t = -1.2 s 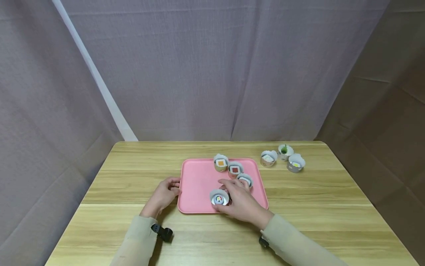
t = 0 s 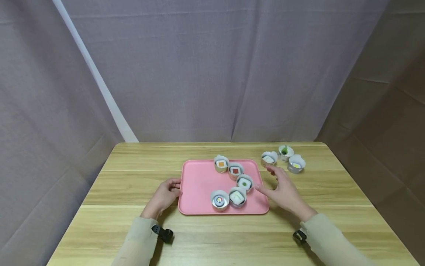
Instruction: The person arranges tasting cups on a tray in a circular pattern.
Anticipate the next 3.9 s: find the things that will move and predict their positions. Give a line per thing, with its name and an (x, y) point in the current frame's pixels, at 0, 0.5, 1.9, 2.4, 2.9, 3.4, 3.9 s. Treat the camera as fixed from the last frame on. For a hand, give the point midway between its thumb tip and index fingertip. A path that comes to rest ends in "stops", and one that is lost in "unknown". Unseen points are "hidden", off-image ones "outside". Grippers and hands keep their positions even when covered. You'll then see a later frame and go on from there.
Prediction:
tasting cup with yellow sample: (296, 164) (296, 164) (297, 163) (297, 164) (299, 165) (302, 163) (270, 158)
right hand: (268, 176) (290, 165) (300, 163) (299, 164) (299, 165) (302, 162) (273, 159)

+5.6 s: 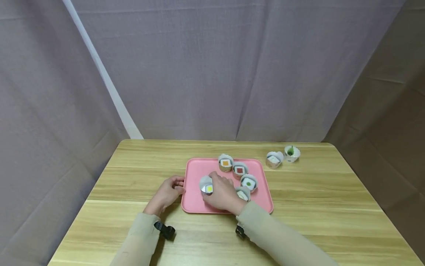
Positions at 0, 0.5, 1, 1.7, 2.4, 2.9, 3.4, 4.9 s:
right hand: (212, 185) (213, 185) (218, 177) (257, 164) (281, 161) (282, 160) (276, 160) (278, 161)

